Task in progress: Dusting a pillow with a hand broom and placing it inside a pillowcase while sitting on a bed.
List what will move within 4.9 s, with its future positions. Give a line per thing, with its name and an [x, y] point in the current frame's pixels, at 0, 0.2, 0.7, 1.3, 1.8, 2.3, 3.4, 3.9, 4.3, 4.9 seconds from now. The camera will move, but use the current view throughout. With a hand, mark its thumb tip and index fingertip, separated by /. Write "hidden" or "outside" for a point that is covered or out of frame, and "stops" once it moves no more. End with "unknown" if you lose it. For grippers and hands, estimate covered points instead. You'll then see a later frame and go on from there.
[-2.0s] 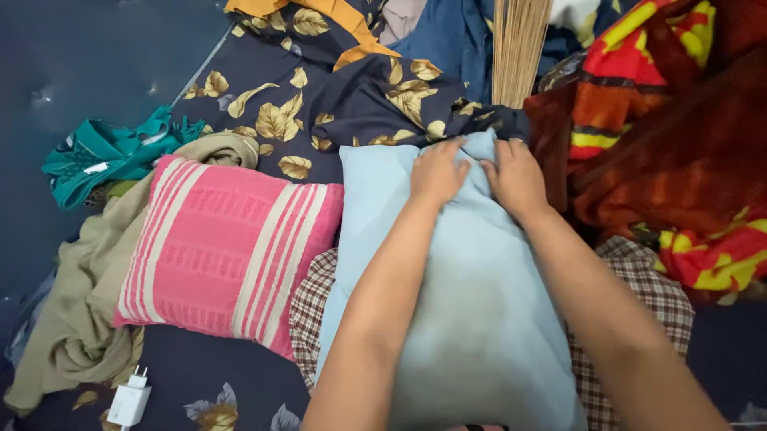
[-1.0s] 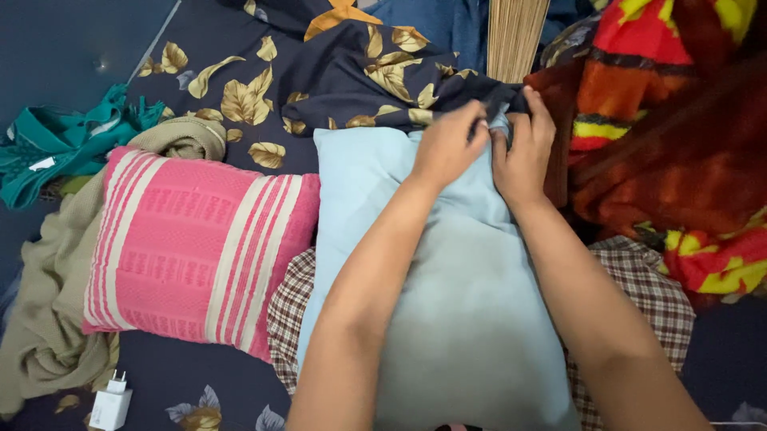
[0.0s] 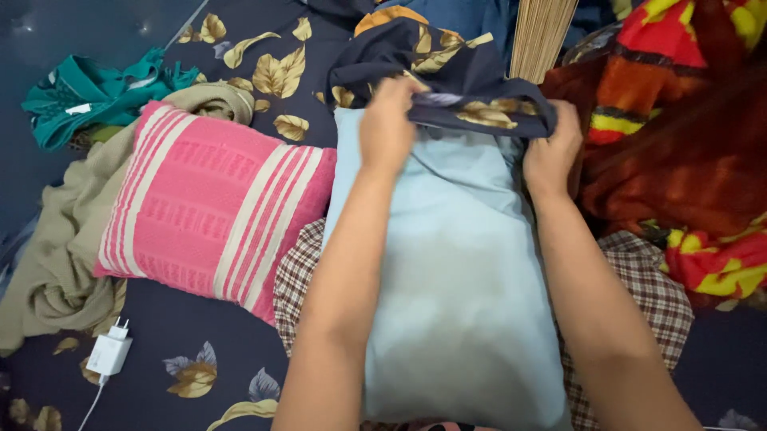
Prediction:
light blue pillow: [453, 269] [448, 265] [453, 260] [433, 254] [448, 255] [448, 263] [432, 306] [427, 287] [431, 291] [436, 280]
navy leaf-print pillowcase with orange trim: [437, 74] [433, 76] [425, 82] [418, 73] [431, 79] [434, 81] [433, 117] [405, 98] [409, 113] [406, 115]
left hand: [402, 113]/[417, 89] [351, 110]/[358, 84] [343, 115]/[347, 105] [319, 122]/[313, 110] [341, 113]/[352, 112] [333, 108]/[343, 97] [305, 181]/[284, 192] [326, 163]/[320, 147] [342, 159]/[331, 153] [469, 158]/[478, 128]
right hand: [536, 118]/[542, 106] [545, 119]/[558, 97] [504, 142]/[514, 115] [516, 103]/[514, 94] [537, 124]/[541, 102] [538, 120]/[543, 94] [589, 109]/[579, 91] [498, 146]/[507, 115] [511, 136]/[503, 128] [501, 150]/[513, 161]

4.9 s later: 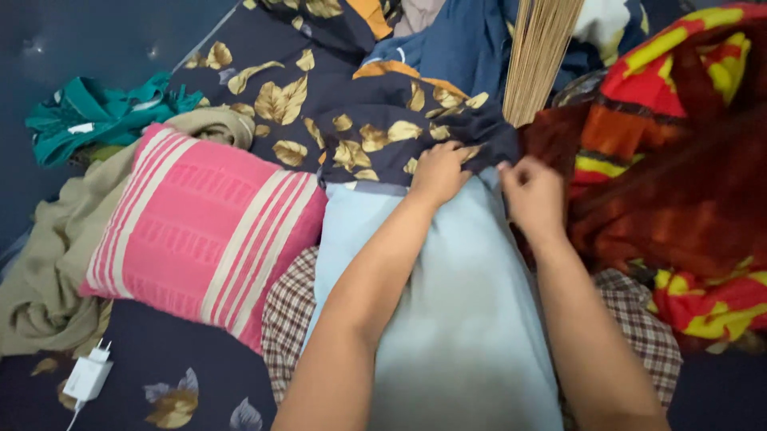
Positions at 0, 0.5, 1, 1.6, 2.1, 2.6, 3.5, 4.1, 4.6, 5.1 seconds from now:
light blue pillow: [434, 293] [434, 300] [430, 295] [432, 298] [433, 296] [432, 295] [439, 300] [430, 297] [433, 276] [428, 278]
navy leaf-print pillowcase with orange trim: [410, 132] [409, 131] [403, 128] [407, 130] [406, 129] [406, 140] [428, 148] [451, 147] [438, 132] [437, 134]
left hand: [469, 176]/[479, 148] [482, 164]/[485, 127] [462, 144]/[480, 119] [462, 151]/[451, 127] [497, 196]/[502, 178] [469, 149]/[468, 119] [323, 148]/[314, 140] [366, 139]/[361, 131] [370, 151]/[373, 136] [385, 201]/[369, 201]
right hand: [500, 168]/[512, 179] [475, 191]/[494, 177] [479, 190]/[483, 173] [474, 205]/[471, 196] [489, 194]/[483, 144] [469, 195]/[486, 161] [521, 179]/[534, 128] [349, 202]/[355, 146] [410, 175]/[419, 119] [421, 126]/[426, 70]

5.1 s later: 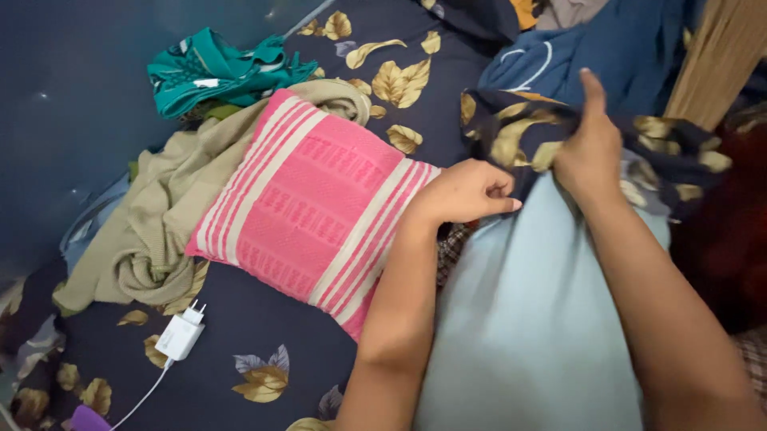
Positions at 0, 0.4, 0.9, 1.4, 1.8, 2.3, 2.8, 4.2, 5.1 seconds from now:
light blue pillow: [551, 299] [552, 296] [543, 319] [548, 338] [556, 370] [546, 349] [555, 336] [566, 314] [555, 323]
navy leaf-print pillowcase with orange trim: [593, 146] [587, 147] [580, 161] [580, 171] [589, 194] [588, 179] [566, 176] [594, 143] [586, 159]
left hand: [519, 210]/[494, 206] [507, 151]/[492, 106] [522, 227]/[515, 222] [543, 251]/[544, 195] [544, 280]/[547, 255] [578, 207]/[554, 176] [588, 185]/[565, 164] [666, 216]/[647, 210] [482, 189]/[484, 179]
right hand: [562, 134]/[588, 73] [505, 163]/[536, 112] [548, 161]/[565, 117] [538, 225]/[540, 203] [648, 237]/[650, 212] [647, 228]/[634, 207] [636, 243]/[633, 203] [650, 247]/[671, 189] [656, 259]/[648, 223]

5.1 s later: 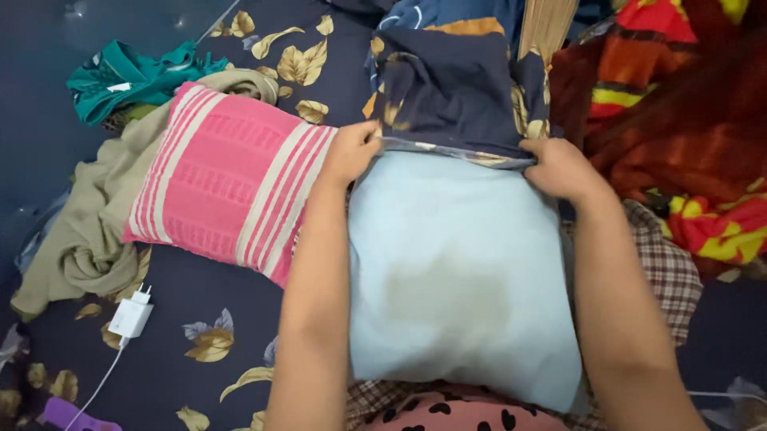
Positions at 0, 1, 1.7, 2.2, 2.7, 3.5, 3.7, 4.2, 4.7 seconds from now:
light blue pillow: [461, 245] [460, 254] [462, 243] [466, 236] [465, 237] [464, 243] [463, 237] [459, 235] [456, 230]
navy leaf-print pillowcase with orange trim: [455, 96] [447, 113] [457, 108] [465, 108] [462, 107] [465, 110] [464, 106] stops
left hand: [377, 138]/[378, 130] [380, 120]/[377, 104] [375, 115]/[379, 115] [375, 105]/[373, 122] [370, 111]/[370, 115] [374, 105]/[370, 122] [368, 99]/[374, 114] [355, 94]/[370, 89] [371, 120]/[370, 109]
right hand: [532, 172]/[523, 144] [511, 138]/[505, 111] [432, 86]/[436, 76] [400, 104]/[402, 96] [385, 102]/[379, 92] [398, 114]/[381, 110] [386, 111]/[385, 89] [392, 106]/[395, 79] [408, 97]/[408, 82]

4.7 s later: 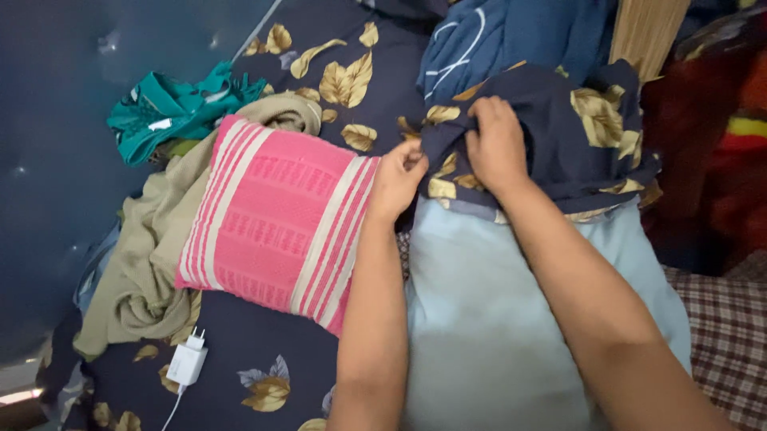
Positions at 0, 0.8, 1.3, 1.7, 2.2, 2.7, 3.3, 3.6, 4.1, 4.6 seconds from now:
light blue pillow: [537, 293] [523, 294] [522, 292] [526, 283] [523, 296] [533, 292] [541, 307] [534, 304] [737, 237] [481, 217]
navy leaf-print pillowcase with orange trim: [539, 141] [513, 150] [511, 147] [516, 138] [509, 138] [524, 140] [529, 150] [531, 145] outside [476, 52]
left hand: [427, 158]/[426, 144] [415, 170]/[405, 156] [391, 148]/[401, 152] [436, 158]/[403, 141] [444, 168]/[425, 143] [469, 163]/[459, 147] [536, 255]/[510, 232] [490, 241]/[477, 208] [545, 102]/[568, 85] [377, 152]/[375, 128]
right hand: [473, 132]/[474, 116] [443, 153]/[443, 144] [449, 137]/[448, 131] [446, 158]/[440, 137] [528, 161]/[517, 134] [625, 192]/[614, 165] [618, 202]/[633, 180] [596, 198]/[627, 159] outside [501, 209]/[505, 163]

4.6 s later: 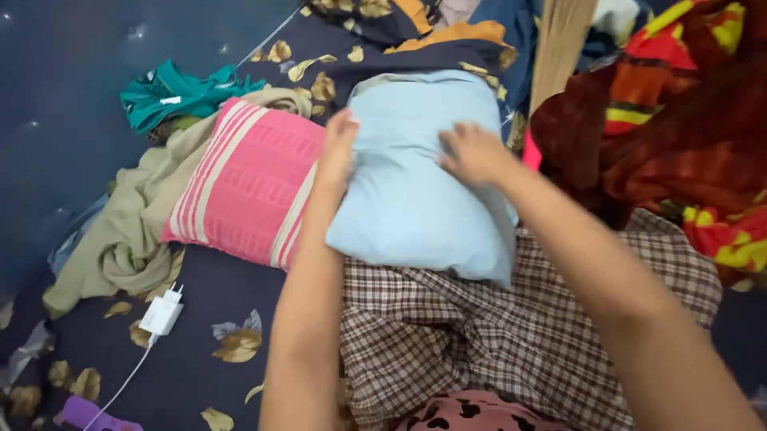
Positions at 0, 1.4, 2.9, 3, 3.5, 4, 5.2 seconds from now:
light blue pillow: [425, 177] [428, 202] [465, 248] [469, 249] [470, 239] [460, 258] [450, 262]
navy leaf-print pillowcase with orange trim: [419, 57] [407, 85] [443, 115] [446, 118] [452, 115] [446, 129] [446, 142]
left hand: [353, 123]/[352, 113] [370, 133]/[351, 124] [472, 148]/[472, 137] [469, 149]/[467, 137] [432, 131]/[436, 107] [362, 170]/[371, 155] [494, 169]/[499, 164]
right hand: [437, 162]/[441, 136] [463, 124]/[478, 114] [503, 163]/[508, 154] [502, 165]/[507, 156] [510, 159]/[520, 152] [523, 155]/[529, 156] [524, 143]/[529, 138]

